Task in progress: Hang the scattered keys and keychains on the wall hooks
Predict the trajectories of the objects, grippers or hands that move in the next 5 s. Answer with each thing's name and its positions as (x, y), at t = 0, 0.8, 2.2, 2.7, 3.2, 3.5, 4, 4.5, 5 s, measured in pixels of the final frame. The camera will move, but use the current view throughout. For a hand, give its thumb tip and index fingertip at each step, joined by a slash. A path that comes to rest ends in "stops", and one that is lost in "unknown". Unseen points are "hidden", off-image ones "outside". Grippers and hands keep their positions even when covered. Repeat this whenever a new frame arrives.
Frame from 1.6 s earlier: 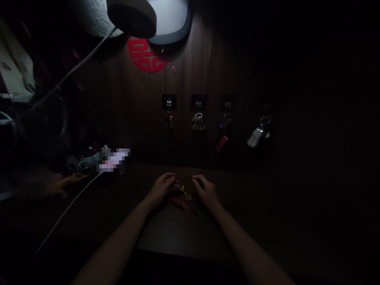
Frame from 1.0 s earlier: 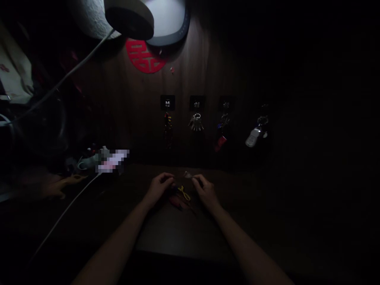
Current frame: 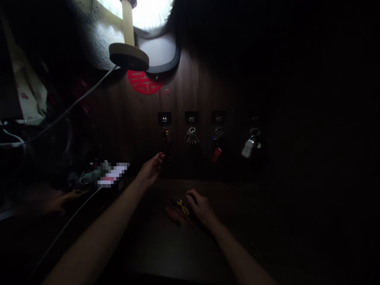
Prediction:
small dark red keychain: (161, 159) (166, 133) (165, 137) stops
keys on yellow loop: (182, 207) (182, 207) (182, 207) (181, 206) (181, 204) (180, 196) (182, 192) (179, 190) (183, 190)
left hand: (160, 155)/(161, 154) (166, 127)/(166, 125) (169, 186)/(169, 185) (174, 205)/(177, 199) (174, 203)/(176, 201) (172, 194)/(175, 195) (173, 191)/(176, 186) (174, 195)/(177, 185) (177, 198)/(180, 189)
right hand: (187, 196)/(184, 197) (188, 196)/(185, 195) (188, 196)/(184, 195) (185, 201)/(183, 201) (184, 209)/(184, 210) (187, 197)/(187, 198) (189, 190)/(190, 192) (190, 193)/(188, 182) (191, 196)/(183, 184)

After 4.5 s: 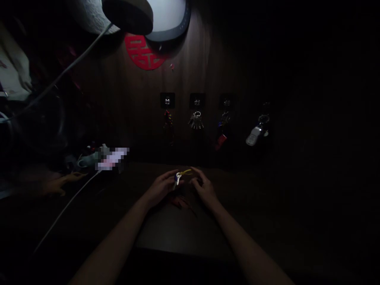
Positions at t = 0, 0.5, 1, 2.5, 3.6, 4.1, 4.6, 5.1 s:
keys on yellow loop: (181, 176) (185, 176) (185, 180) (158, 134) (166, 119) stops
left hand: (177, 180)/(179, 171) (179, 183)/(182, 175) (185, 187)/(185, 185) (160, 135)/(159, 135) (167, 128)/(165, 124) (168, 145)/(163, 137) (164, 164)/(161, 161) (159, 171)/(157, 168)
right hand: (193, 179)/(191, 168) (193, 181)/(186, 170) (190, 181)/(183, 172) (194, 178)/(189, 173) (194, 179)/(189, 173) stops

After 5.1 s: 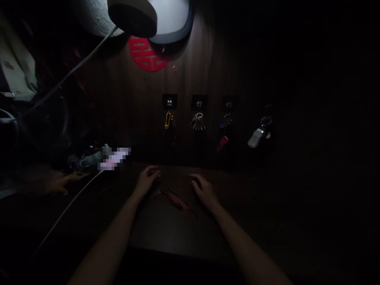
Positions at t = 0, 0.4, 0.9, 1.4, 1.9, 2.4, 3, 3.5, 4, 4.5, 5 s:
silver key on red-orange strap: (173, 199) (173, 199) (172, 197) (167, 187) (174, 183) (181, 184) (189, 187) (192, 185) (185, 182) (179, 178) (172, 175)
left hand: (161, 171)/(159, 169) (159, 178)/(160, 175) (166, 198)/(168, 194) (163, 175)/(163, 176) (169, 174)/(168, 175) (179, 182)/(179, 183) (185, 191)/(188, 194) (185, 192)/(188, 185) (179, 182)/(182, 175) (175, 177)/(177, 171) (172, 172)/(169, 168)
right hand: (193, 181)/(188, 176) (191, 185)/(185, 181) (186, 194)/(180, 191) (184, 194)/(180, 194) (184, 189)/(179, 183) (184, 188)/(182, 183) (193, 178)/(192, 181) (199, 173)/(200, 176) (195, 176)/(197, 172) (193, 179)/(193, 171) (193, 179)/(193, 172)

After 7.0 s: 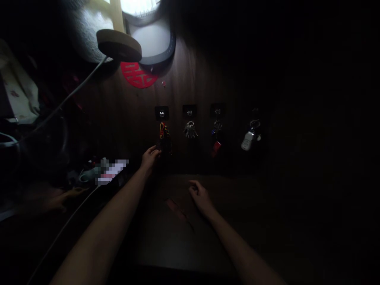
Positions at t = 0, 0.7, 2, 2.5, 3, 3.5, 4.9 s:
brown strap keychain: (178, 212) (178, 212) (178, 212) (174, 204) (173, 196) (174, 193) (171, 194)
left hand: (159, 151)/(157, 146) (163, 170)/(162, 166) (168, 201)/(170, 198) (168, 193)/(169, 194) (169, 189)/(170, 194) (170, 192)/(175, 190) (177, 191)/(181, 189)
right hand: (190, 188)/(188, 183) (190, 188)/(187, 183) (187, 190)/(185, 184) (184, 193)/(180, 189) (186, 194)/(182, 187) (190, 184)/(191, 181) (178, 198)/(174, 197)

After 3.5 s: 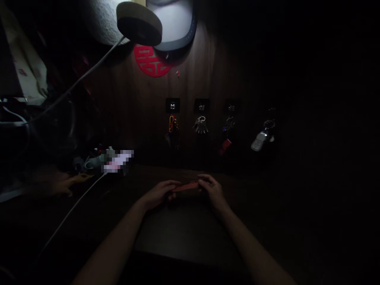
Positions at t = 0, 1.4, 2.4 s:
brown strap keychain: (186, 188) (186, 188) (174, 127)
left hand: (177, 186)/(182, 185) (185, 185)/(188, 184) (176, 123)/(176, 125)
right hand: (198, 180)/(199, 177) (185, 193)/(181, 191) (185, 195)/(183, 195)

